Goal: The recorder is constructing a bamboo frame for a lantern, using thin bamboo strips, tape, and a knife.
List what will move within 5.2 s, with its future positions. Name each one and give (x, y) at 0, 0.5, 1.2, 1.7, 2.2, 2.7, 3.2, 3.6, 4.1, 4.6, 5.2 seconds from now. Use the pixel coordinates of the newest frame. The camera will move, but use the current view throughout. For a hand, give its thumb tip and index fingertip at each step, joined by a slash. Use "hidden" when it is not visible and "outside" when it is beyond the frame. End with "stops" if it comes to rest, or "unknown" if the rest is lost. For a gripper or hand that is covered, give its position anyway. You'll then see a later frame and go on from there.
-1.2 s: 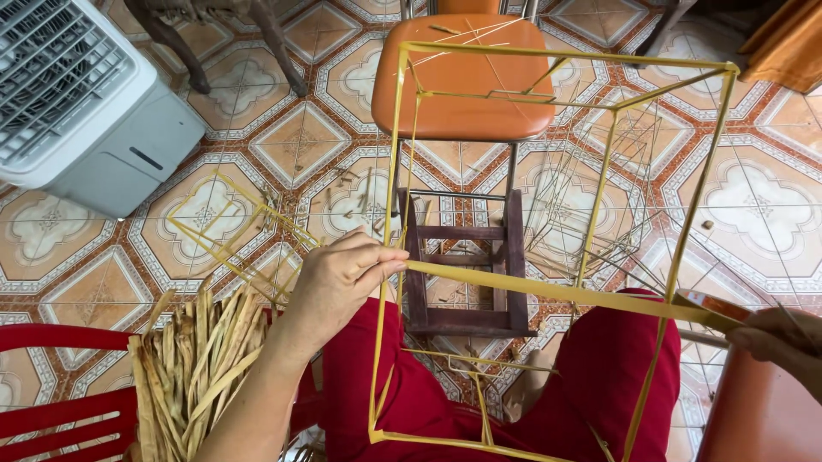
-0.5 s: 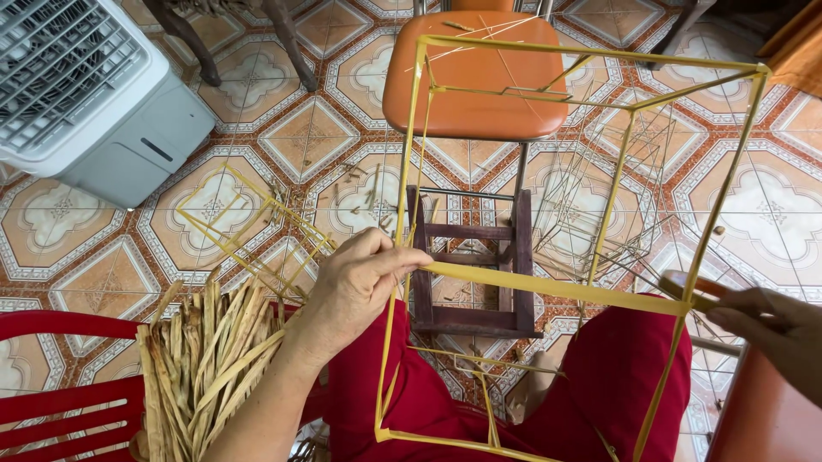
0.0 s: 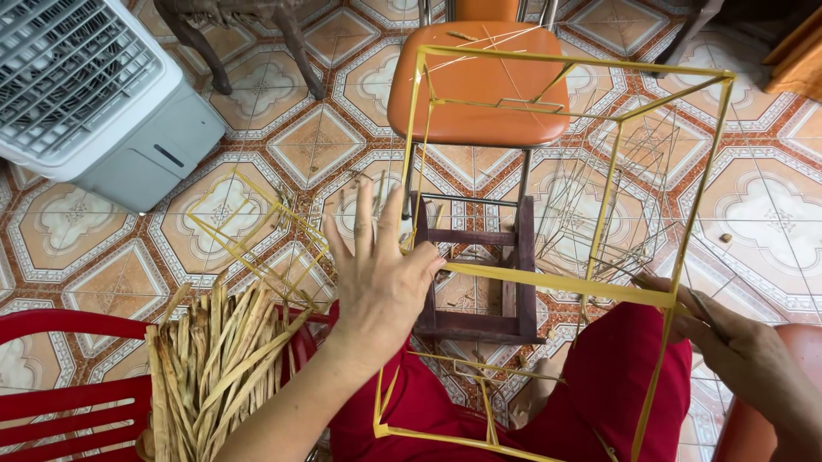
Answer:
large yellow-taped bamboo lantern frame: (546, 250) (546, 247) (552, 254) (548, 273) (557, 261) (569, 272) (556, 267) (558, 269) (565, 269) (574, 267) (573, 265)
roll of yellow tape: (678, 302) (678, 298) (687, 301) (629, 313) (581, 292) (537, 324) (537, 326) (553, 362) (701, 389) (638, 353) (622, 336)
black-handled knife: (704, 314) (708, 315) (743, 337) (690, 355) (615, 330) (546, 366) (562, 372) (604, 437) (771, 448) (696, 400) (669, 415)
left hand: (447, 262)/(429, 259) (581, 289)/(576, 289) (656, 312)/(651, 314) (616, 341)/(606, 342) (485, 281)/(500, 276) (446, 240)/(460, 256) (493, 355)/(499, 329) (487, 335)/(487, 326) (485, 323)/(477, 322) (497, 329)/(510, 311) (622, 358)/(606, 334)
right hand: (682, 319)/(665, 286) (677, 320)/(665, 290) (712, 334)/(703, 307) (674, 355)/(656, 336) (582, 327)/(594, 310) (517, 370)/(546, 355) (529, 375)/(546, 359) (559, 416)/(571, 397) (715, 422)/(724, 415) (661, 380)/(657, 374) (644, 374)/(636, 371)

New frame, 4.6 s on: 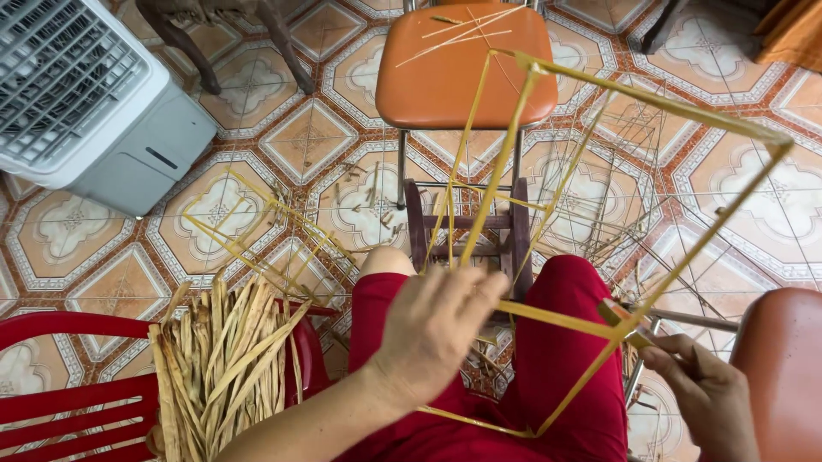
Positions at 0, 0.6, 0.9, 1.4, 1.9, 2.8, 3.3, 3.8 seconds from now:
large yellow-taped bamboo lantern frame: (559, 241) (560, 241) (581, 230) (535, 205) (529, 209) (544, 205) (560, 216) (560, 216)
roll of yellow tape: (629, 326) (614, 312) (619, 312) (627, 314) (637, 315) (766, 294) (653, 229) (636, 320)
black-handled knife: (687, 368) (662, 385) (656, 395) (714, 396) (598, 368) (609, 329) (700, 329) hidden
left hand: (484, 303)/(495, 284) (609, 328)/(593, 306) (647, 345)/(640, 322) (628, 294)/(627, 275) (643, 285)/(641, 281) (715, 279)/(723, 275) (600, 272)/(610, 258) (583, 342)/(597, 330)
right hand: (652, 351)/(649, 346) (637, 347)/(629, 345) (647, 354)/(643, 363) (744, 340)/(709, 341) (589, 382)/(582, 359) (599, 298)/(592, 284) (675, 315)/(676, 300) (796, 362)/(801, 332)

